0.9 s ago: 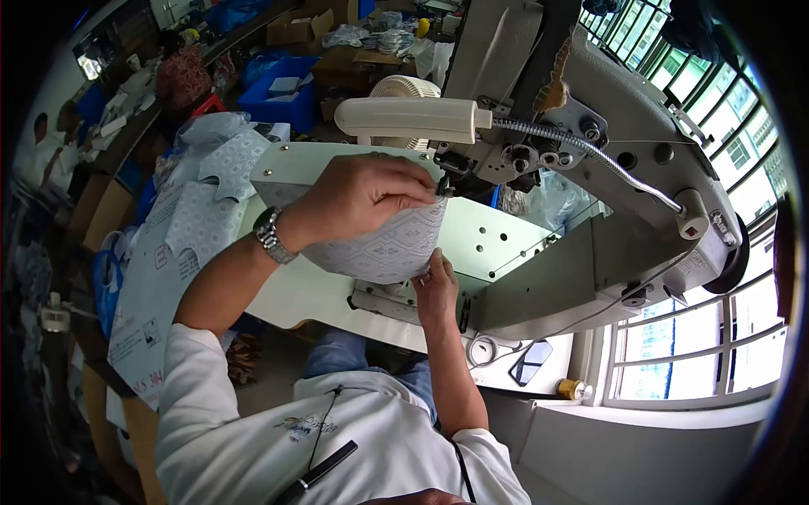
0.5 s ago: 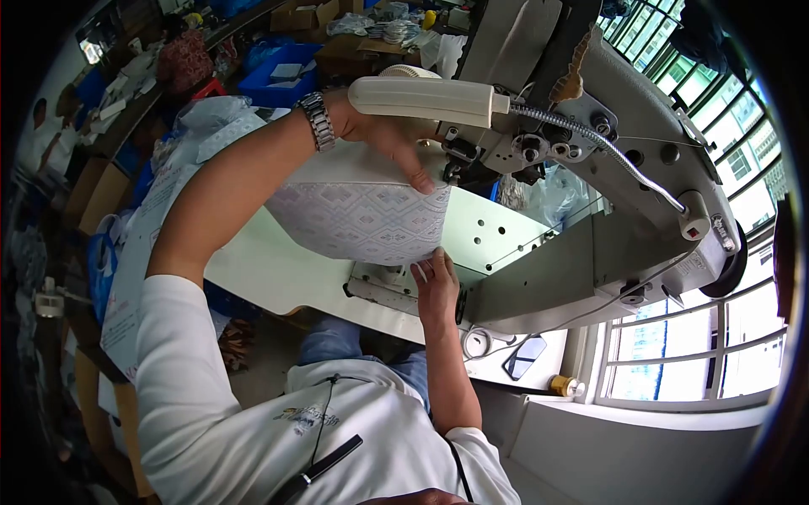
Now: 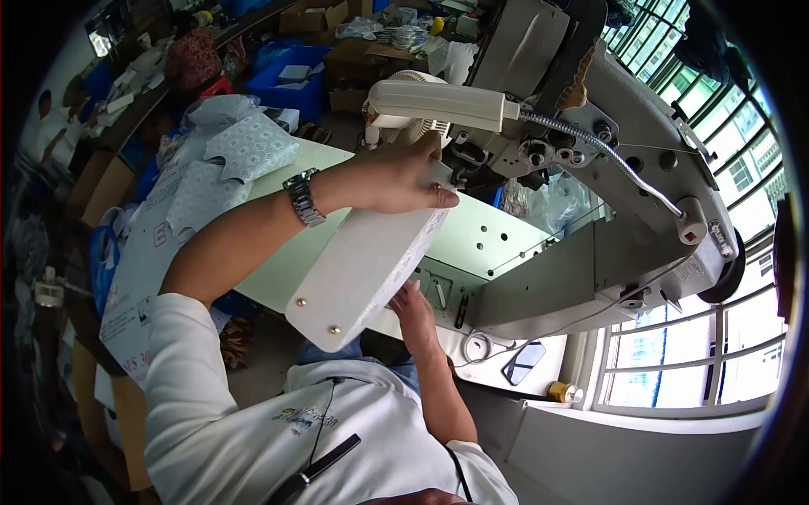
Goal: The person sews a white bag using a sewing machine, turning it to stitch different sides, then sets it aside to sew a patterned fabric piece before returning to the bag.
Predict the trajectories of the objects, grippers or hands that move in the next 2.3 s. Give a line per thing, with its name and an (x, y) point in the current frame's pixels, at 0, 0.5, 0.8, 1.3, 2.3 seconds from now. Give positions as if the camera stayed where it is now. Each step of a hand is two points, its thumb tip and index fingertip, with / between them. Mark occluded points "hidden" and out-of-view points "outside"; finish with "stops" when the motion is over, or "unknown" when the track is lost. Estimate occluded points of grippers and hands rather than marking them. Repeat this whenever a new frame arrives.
white patterned bag with metal studs: (372, 261) (406, 249) (409, 229) (421, 212) (425, 191)
left hand: (449, 210)/(434, 158) (376, 410)/(418, 329) (390, 386)/(430, 315) (399, 340)/(437, 274) (406, 258)/(426, 242)
right hand: (417, 280)/(397, 271) (430, 310)/(412, 304) (432, 304)/(414, 298) (439, 283)/(421, 278) (450, 242)/(431, 232)

